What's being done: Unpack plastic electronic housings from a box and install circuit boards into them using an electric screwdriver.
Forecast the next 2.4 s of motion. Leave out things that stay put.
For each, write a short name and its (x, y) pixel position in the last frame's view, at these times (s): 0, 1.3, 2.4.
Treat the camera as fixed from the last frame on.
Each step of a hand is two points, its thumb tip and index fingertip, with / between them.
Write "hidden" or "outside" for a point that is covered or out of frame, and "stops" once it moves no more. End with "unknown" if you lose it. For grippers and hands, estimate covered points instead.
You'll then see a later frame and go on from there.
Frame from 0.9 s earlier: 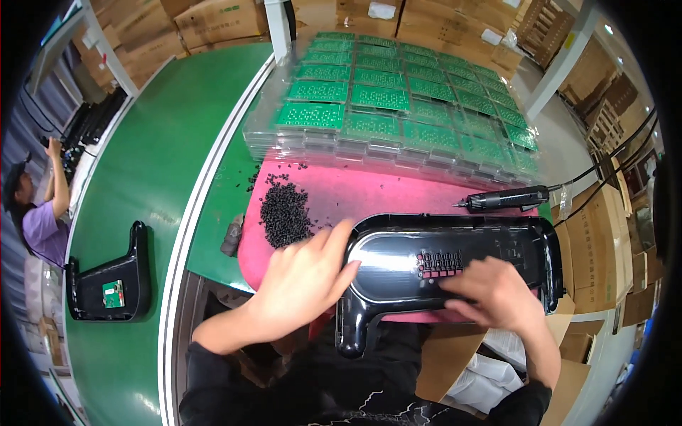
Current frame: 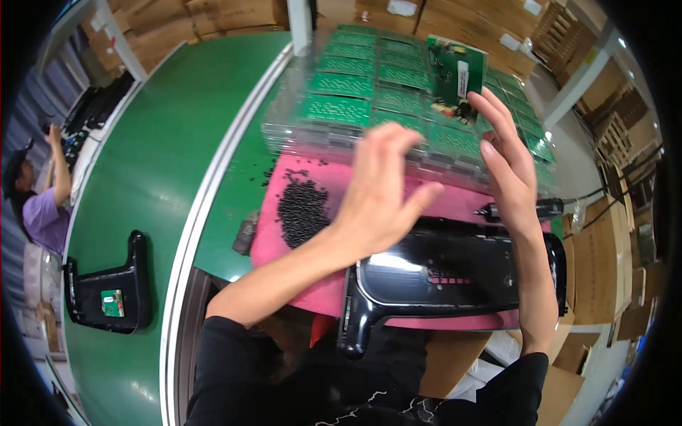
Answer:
green circuit board with white label: (456, 77) (456, 278) (448, 268)
left hand: (438, 192)/(419, 141) (410, 294)/(441, 253) (408, 287)/(428, 245)
right hand: (479, 147)/(478, 102) (476, 304)/(489, 258) (470, 292)/(478, 250)

